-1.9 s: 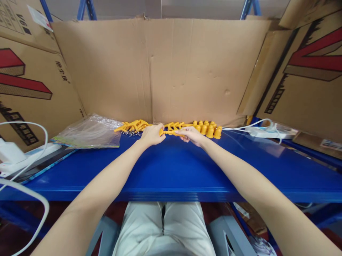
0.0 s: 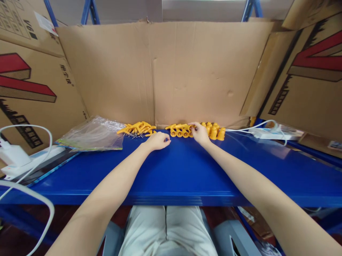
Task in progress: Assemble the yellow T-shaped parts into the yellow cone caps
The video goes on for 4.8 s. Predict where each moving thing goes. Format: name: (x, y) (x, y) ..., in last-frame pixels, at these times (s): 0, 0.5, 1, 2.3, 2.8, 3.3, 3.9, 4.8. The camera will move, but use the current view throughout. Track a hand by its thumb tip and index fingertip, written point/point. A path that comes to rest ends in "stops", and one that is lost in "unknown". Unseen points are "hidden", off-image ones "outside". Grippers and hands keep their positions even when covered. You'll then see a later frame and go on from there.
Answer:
yellow T-shaped corkscrew with cone cap: (193, 128) (168, 122) (167, 129) stops
yellow cone cap: (213, 134) (213, 134) (213, 134) hidden (212, 134) (203, 134) (193, 135) (193, 135)
left hand: (169, 141)/(168, 142) (170, 142)/(169, 143) (169, 144)/(168, 146) (166, 144)/(166, 144) (166, 144)/(166, 144) (166, 144)/(166, 144) (151, 134)/(153, 132) (155, 139)/(155, 137)
right hand: (192, 127)/(187, 125) (172, 129)/(165, 126) (167, 138)/(164, 128) (205, 128)/(204, 125) (206, 130)/(209, 128) unknown

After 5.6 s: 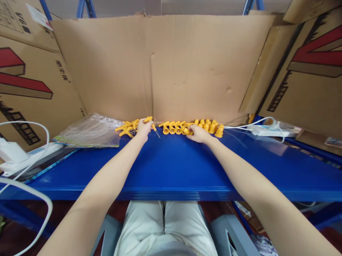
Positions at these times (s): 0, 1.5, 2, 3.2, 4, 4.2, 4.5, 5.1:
yellow cone cap: (186, 132) (179, 134) (178, 132) stops
yellow T-shaped corkscrew: (151, 123) (162, 132) stops
left hand: (153, 122)/(150, 119) (164, 137)/(162, 128) (164, 137)/(164, 133) (164, 134)/(163, 130) (163, 134)/(163, 130) (165, 134)/(163, 130) stops
right hand: (187, 136)/(188, 133) (181, 137)/(179, 134) (178, 135)/(177, 130) (180, 123)/(182, 135) (178, 126)/(182, 133) (179, 124)/(181, 135) (178, 125)/(181, 135) (178, 129)/(179, 133)

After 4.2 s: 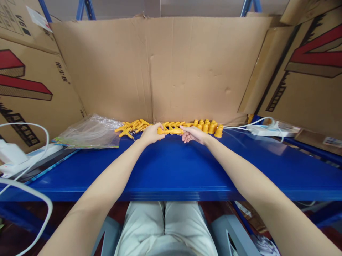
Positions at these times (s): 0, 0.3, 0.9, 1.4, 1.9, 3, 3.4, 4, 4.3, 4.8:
yellow cone cap: (177, 131) (176, 132) (176, 131) (177, 131) (192, 119) (159, 130) stops
yellow T-shaped corkscrew: (161, 131) (161, 132) (161, 131) (162, 132) (177, 117) (155, 125) (158, 125) stops
yellow cone cap: (212, 129) (212, 129) (212, 129) (212, 129) (212, 129) (212, 129) (212, 129) (212, 129) (208, 129) (201, 130)
left hand: (164, 135)/(163, 130) (165, 135)/(162, 131) (166, 135)/(162, 131) (168, 137)/(164, 131) (167, 142)/(167, 136) (159, 140)/(155, 138) stops
right hand: (178, 125)/(181, 135) (178, 125)/(180, 136) (178, 129)/(178, 133) (179, 126)/(178, 134) (195, 116)/(194, 119) (159, 132)/(158, 129) (162, 132)/(163, 126) (182, 134)/(181, 124) (208, 123)/(212, 118) unknown

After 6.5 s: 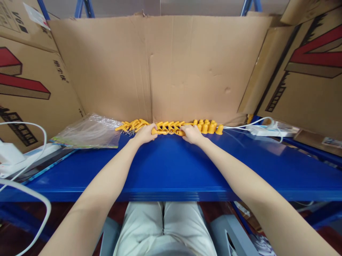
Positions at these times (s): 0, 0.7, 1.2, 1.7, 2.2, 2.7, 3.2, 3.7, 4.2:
yellow cone cap: (180, 133) (176, 134) stops
left hand: (155, 135)/(156, 131) (160, 137)/(162, 133) (158, 136)/(157, 133) (158, 136)/(158, 132) (159, 135)/(158, 132) (159, 135)/(159, 132) (161, 135)/(159, 132) stops
right hand: (184, 136)/(181, 133) (176, 135)/(171, 130) (174, 136)/(170, 126) (174, 123)/(177, 139) (173, 128)/(176, 134) (176, 122)/(178, 138) (174, 130)/(175, 127) (175, 126)/(177, 133) (177, 124)/(178, 137)

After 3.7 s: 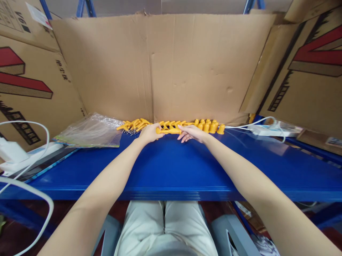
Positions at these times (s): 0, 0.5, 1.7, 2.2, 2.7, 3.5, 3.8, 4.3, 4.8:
yellow cone cap: (175, 131) (175, 132) (175, 130) (175, 130) (175, 130) (198, 117) (196, 123) (194, 128) (196, 128)
yellow T-shaped corkscrew: (160, 131) (160, 131) (160, 130) (160, 130) (160, 131) (185, 115) (188, 118) (188, 123) (191, 123)
left hand: (163, 134)/(160, 131) (164, 134)/(161, 131) (165, 135)/(160, 130) (166, 135)/(160, 130) (165, 134)/(160, 130) (167, 139)/(167, 128) (167, 140)/(168, 130) stops
right hand: (177, 126)/(178, 133) (178, 123)/(179, 136) (177, 123)/(178, 134) (175, 129)/(175, 130) (176, 128)/(175, 131) (198, 116)/(200, 114) (193, 125)/(191, 120) (188, 133)/(189, 123) (207, 128)/(201, 117)

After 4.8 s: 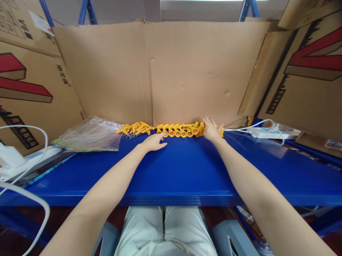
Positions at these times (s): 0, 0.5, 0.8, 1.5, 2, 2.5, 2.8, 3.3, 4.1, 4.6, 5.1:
yellow T-shaped corkscrew: hidden hidden hidden hidden hidden hidden hidden hidden hidden (142, 126) (158, 137)
left hand: (166, 144)/(167, 136) (166, 144)/(167, 136) (166, 143)/(167, 136) (166, 144)/(167, 136) (166, 144)/(167, 136) (166, 144)/(167, 136) (166, 144)/(166, 140) (148, 135)/(148, 131) (136, 134)/(134, 132) (142, 127)/(144, 125) (160, 140)/(162, 138)
right hand: (206, 131)/(200, 120) (205, 132)/(199, 128) (207, 130)/(203, 130) (204, 133)/(201, 131) (206, 134)/(203, 131) (202, 139)/(203, 131) (202, 139)/(203, 138) (199, 139)/(202, 140) (195, 139)/(198, 138) stops

